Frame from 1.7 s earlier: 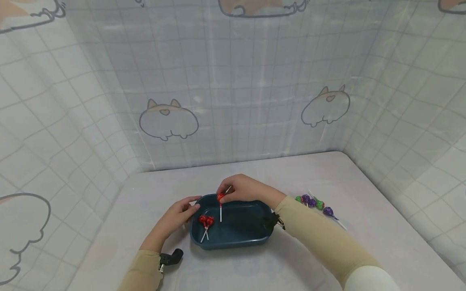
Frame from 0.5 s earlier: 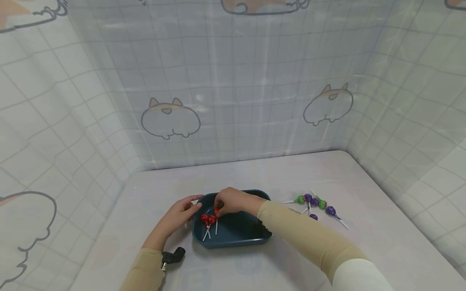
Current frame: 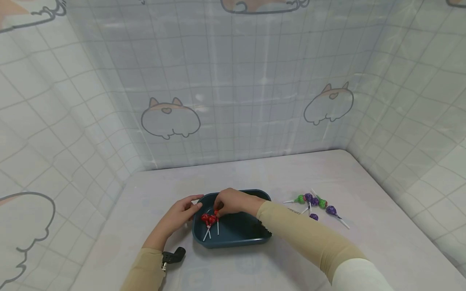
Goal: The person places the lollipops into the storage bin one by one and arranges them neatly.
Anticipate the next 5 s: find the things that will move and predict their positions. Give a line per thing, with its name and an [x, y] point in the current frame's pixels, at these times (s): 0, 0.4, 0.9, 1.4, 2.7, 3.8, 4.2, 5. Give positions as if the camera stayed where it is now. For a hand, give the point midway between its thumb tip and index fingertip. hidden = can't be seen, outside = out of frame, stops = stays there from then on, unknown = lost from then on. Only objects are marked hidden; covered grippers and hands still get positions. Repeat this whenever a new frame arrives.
green lollipop: [299, 199] [299, 199] [299, 199] [299, 199] [299, 199] [298, 197] [298, 195] [295, 185]
right hand: [209, 215] [209, 215] [210, 216] [213, 208] [281, 181] [295, 198] [295, 197] [290, 184]

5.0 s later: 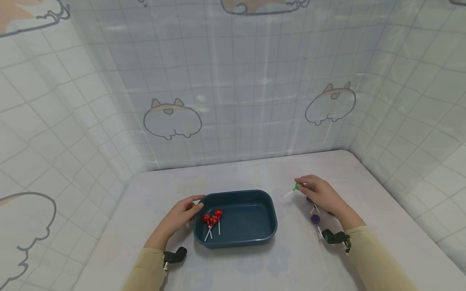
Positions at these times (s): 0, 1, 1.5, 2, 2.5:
green lollipop: [296, 188] [288, 184] [266, 187] [246, 197] [227, 202]
right hand: [292, 187] [280, 181] [261, 185] [239, 195] [221, 202]

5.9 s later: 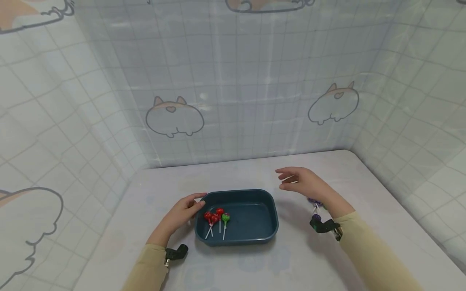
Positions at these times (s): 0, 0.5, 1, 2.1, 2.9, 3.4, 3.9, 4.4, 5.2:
green lollipop: hidden [327, 203] [327, 203] [326, 205] [327, 201] [327, 184] [324, 186] [321, 186] [303, 187]
right hand: [272, 181] [295, 181] [314, 185] [319, 201] [319, 204] [324, 185] [318, 187] [316, 186] [299, 186]

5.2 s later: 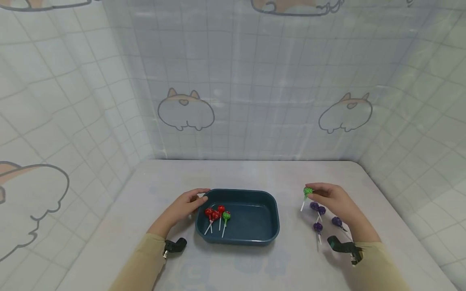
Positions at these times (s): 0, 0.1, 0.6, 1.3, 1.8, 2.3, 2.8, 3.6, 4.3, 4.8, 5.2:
green lollipop: [307, 193] [303, 192] [281, 191] [256, 191] [240, 194] [234, 206] [233, 211] stops
right hand: [303, 192] [298, 192] [275, 189] [249, 190] [233, 193] [227, 206] [226, 211] [226, 212] [229, 206] [244, 193] [268, 191]

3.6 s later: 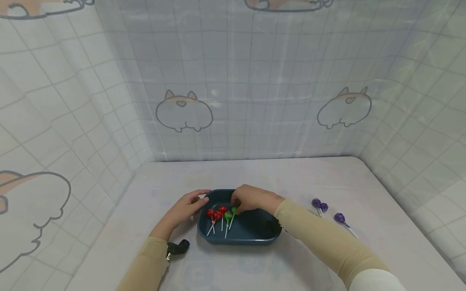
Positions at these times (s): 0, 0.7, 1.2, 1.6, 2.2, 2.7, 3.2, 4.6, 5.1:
purple lollipop: [317, 204] [317, 204] [317, 204] [317, 204] [317, 204] [317, 204] [317, 202] [315, 189] [308, 190]
right hand: [227, 213] [230, 206] [244, 193] [268, 189] [303, 190] [313, 195] [310, 200] [307, 190] [300, 190]

